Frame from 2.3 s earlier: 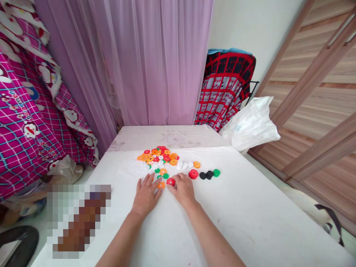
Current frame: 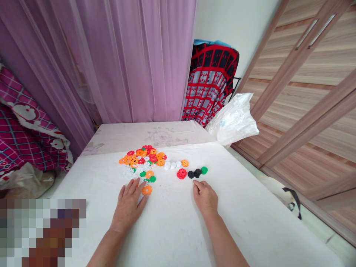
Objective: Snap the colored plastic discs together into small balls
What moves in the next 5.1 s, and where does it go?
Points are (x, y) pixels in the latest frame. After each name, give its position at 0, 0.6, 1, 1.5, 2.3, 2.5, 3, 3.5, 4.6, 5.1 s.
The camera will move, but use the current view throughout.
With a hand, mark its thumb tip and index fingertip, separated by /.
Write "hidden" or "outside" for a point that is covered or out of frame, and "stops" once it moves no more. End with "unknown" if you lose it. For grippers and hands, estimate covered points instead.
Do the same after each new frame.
black plastic disc: (197, 173) (198, 171) (198, 167) stops
orange plastic disc: (185, 163) (185, 163) (185, 163) (185, 163) (185, 163) (185, 163) (185, 163) (165, 174) (162, 179) (162, 179)
right hand: (197, 186)/(193, 182) (199, 180)/(196, 176) (199, 176)/(197, 172) (192, 183)/(188, 180) (196, 178)/(193, 176) (195, 171)/(192, 168) (185, 168)/(183, 159) (166, 179)/(165, 170) (177, 183)/(175, 183) (186, 183)/(184, 178)

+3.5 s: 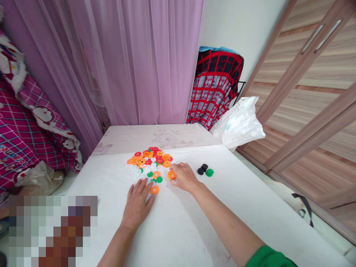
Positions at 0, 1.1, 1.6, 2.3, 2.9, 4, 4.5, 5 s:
orange plastic disc: (172, 175) (169, 180) (169, 180) (169, 180) (169, 180) (169, 180) (170, 180) (179, 183)
orange plastic disc: (154, 190) (154, 190) (154, 190) (154, 190) (155, 188) (170, 178) (170, 179) (179, 182)
left hand: (153, 194)/(152, 183) (153, 193)/(152, 183) (153, 193)/(152, 183) (150, 194)/(151, 184) (146, 191)/(148, 183) (148, 196)/(148, 183) stops
right hand: (173, 180)/(171, 171) (183, 184)/(182, 184) (192, 184)/(190, 180) (160, 195)/(160, 188) (156, 193)/(159, 187) (171, 184)/(173, 180) (169, 184)/(172, 181) (179, 187)/(182, 184)

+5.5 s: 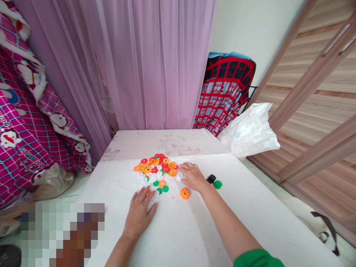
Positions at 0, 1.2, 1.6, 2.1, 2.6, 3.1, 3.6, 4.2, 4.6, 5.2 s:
orange plastic disc: hidden hidden hidden hidden hidden (141, 200) (142, 200) (138, 198) (135, 195) (135, 193)
orange plastic disc: hidden hidden hidden hidden hidden (139, 202) (140, 202) (138, 200) (136, 198) (135, 195)
left hand: (154, 203)/(154, 192) (153, 202)/(155, 194) (153, 201)/(154, 192) (157, 201)/(155, 194) (156, 202)/(156, 195) (142, 206)/(141, 197) (142, 207)/(140, 196) (136, 204)/(137, 194) (133, 201)/(134, 201) (132, 201)/(134, 200)
right hand: (184, 178)/(177, 172) (175, 209)/(169, 209) (174, 210)/(168, 209) (174, 211)/(167, 211) (195, 195)/(192, 192) (192, 198)/(188, 195) (155, 204)/(156, 196) (161, 202)/(158, 194) (159, 203)/(157, 194) (175, 201)/(177, 191)

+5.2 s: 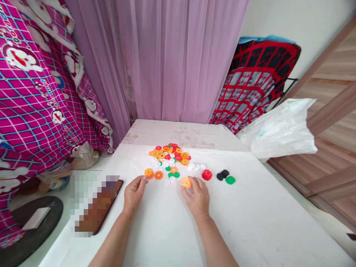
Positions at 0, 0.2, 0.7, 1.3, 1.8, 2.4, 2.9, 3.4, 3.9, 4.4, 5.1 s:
light orange plastic disc: (174, 170) (174, 170) (174, 170) (174, 170) (174, 168) (184, 163) (196, 180) (195, 181) (195, 181) hidden hidden
orange plastic disc: (159, 175) (159, 175) (159, 175) (159, 175) (159, 175) (159, 175) (159, 175) (159, 175) (156, 174) (193, 176) (196, 180)
left hand: (146, 178)/(148, 179) (140, 174)/(142, 174) (136, 172)/(138, 172) stops
right hand: (185, 186)/(188, 178) (196, 185)/(199, 180) (193, 183)/(198, 178) (179, 176)/(181, 171) (173, 172)/(175, 168) (187, 165)/(186, 166) (200, 178)/(200, 179) unknown

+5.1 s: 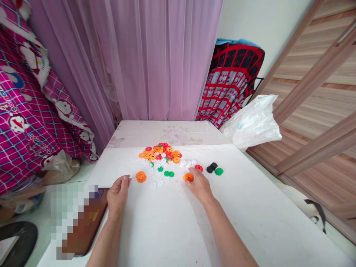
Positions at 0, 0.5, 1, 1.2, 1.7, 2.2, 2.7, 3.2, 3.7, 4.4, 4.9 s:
orange plastic disc: (141, 176) (141, 176) (139, 175) (164, 171) (189, 176) (188, 177) (188, 177) hidden hidden hidden hidden
orange plastic disc: (141, 177) (141, 177) (141, 177) (141, 177) (141, 177) (141, 177) (146, 182) (190, 174) (188, 177) stops
right hand: (188, 179)/(189, 169) (148, 180)/(146, 176) (141, 178)/(141, 171) (164, 174)/(165, 164) (191, 179)/(191, 169) (149, 180)/(145, 178) (147, 186)/(148, 173) (192, 179)/(192, 164) (191, 183)/(190, 168) (189, 182)/(186, 170) (188, 182)/(186, 169)

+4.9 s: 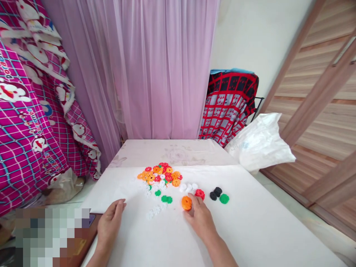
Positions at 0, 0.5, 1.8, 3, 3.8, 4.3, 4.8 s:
green plastic disc: (169, 200) (169, 200) (169, 200) (169, 200) (169, 200) (169, 198) (183, 205)
left hand: (123, 202)/(123, 202) (123, 202)/(123, 202) (123, 202)/(123, 201) (125, 201)/(126, 200) (139, 208)/(141, 204) stops
right hand: (188, 210)/(187, 194) (190, 207)/(187, 195) (199, 215)/(192, 212) (194, 217)/(188, 212) (164, 216)/(158, 210) (170, 202)/(170, 192) (185, 208)/(190, 195)

